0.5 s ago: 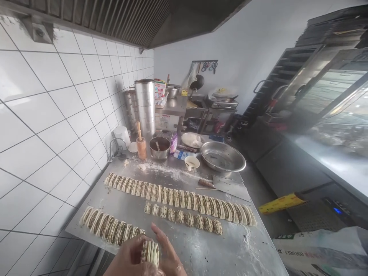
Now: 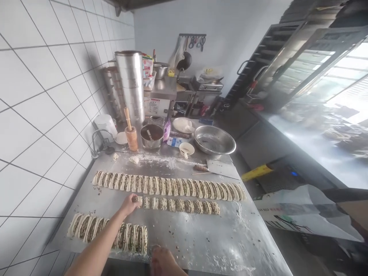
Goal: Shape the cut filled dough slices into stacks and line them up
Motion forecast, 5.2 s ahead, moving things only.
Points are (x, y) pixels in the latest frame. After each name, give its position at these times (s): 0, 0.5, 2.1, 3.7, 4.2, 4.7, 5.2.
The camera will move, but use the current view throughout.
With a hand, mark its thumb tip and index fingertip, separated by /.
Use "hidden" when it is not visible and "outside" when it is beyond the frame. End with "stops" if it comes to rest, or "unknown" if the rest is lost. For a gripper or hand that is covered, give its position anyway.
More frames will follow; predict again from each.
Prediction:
striped filled dough stack: (142, 238) hidden outside (220, 226) stops
left hand: (142, 201)/(138, 197) (138, 200)/(137, 193) outside unknown

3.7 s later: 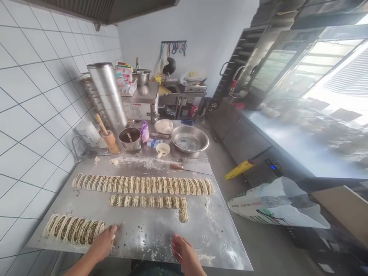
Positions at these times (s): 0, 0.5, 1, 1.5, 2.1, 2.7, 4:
striped filled dough stack: hidden (130, 238) (139, 256) (150, 262) (176, 215) stops
right hand: (173, 233)/(173, 238) (128, 262)/(122, 255) outside/(134, 272) outside (193, 224)/(192, 221) (189, 219)/(190, 216) (190, 242)/(191, 240)

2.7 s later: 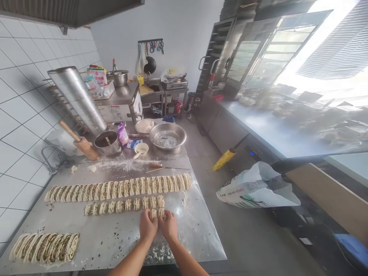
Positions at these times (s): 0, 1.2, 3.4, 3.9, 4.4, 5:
striped filled dough stack: (71, 247) (74, 239) (135, 222) (145, 214) stops
striped filled dough stack: hidden hidden (58, 248) (58, 248) (57, 240) (33, 258)
left hand: (154, 216)/(151, 211) (67, 244)/(74, 231) (137, 221)/(135, 216) (147, 214)/(142, 210) (60, 243)/(64, 235) (50, 245)/(66, 229)
right hand: (161, 216)/(164, 212) (157, 239)/(162, 236) (158, 244)/(159, 244) (171, 250)/(173, 249) (139, 239)/(144, 241) outside/(53, 263)

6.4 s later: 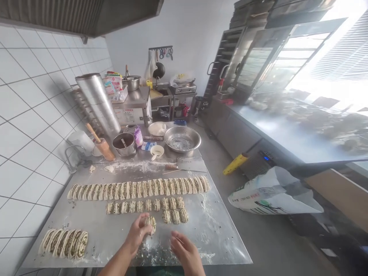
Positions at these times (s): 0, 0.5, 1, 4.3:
striped filled dough stack: (150, 225) (157, 218) stops
striped filled dough stack: (80, 244) (80, 244) (81, 242) (137, 218)
left hand: (153, 226)/(151, 218) (159, 217)/(155, 215) (81, 245)/(87, 233) (78, 244)/(84, 236)
right hand: (172, 236)/(170, 235) (196, 251)/(196, 247) (169, 242)/(171, 244) (151, 240)/(153, 242)

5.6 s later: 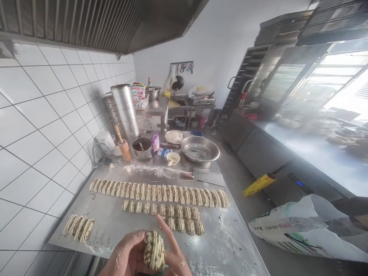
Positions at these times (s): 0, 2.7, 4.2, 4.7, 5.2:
striped filled dough stack: (154, 251) (152, 220) stops
striped filled dough stack: (86, 230) (138, 251) (143, 219) stops
striped filled dough stack: (76, 227) (76, 227) (76, 227) (77, 217) (90, 230)
left hand: (145, 231)/(155, 236) (134, 236)/(147, 225) (143, 216)/(142, 213) (90, 215)/(90, 208) (92, 222)/(94, 224)
right hand: (170, 265)/(150, 259) (138, 273)/(130, 272) (173, 250)/(177, 249) unknown

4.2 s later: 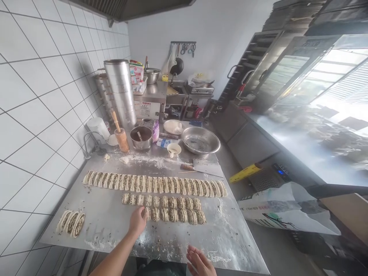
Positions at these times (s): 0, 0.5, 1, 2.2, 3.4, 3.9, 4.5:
striped filled dough stack: (76, 225) (74, 219) (91, 233) (165, 248) (136, 211) stops
striped filled dough stack: (67, 222) (67, 222) (67, 222) (67, 222) (67, 222) (85, 226) (128, 236)
left hand: (147, 211)/(145, 207) (87, 214)/(87, 206) (91, 223)/(93, 224) (168, 263)/(171, 253) (139, 208)/(135, 206) (73, 223)/(81, 212) (126, 219)/(128, 222)

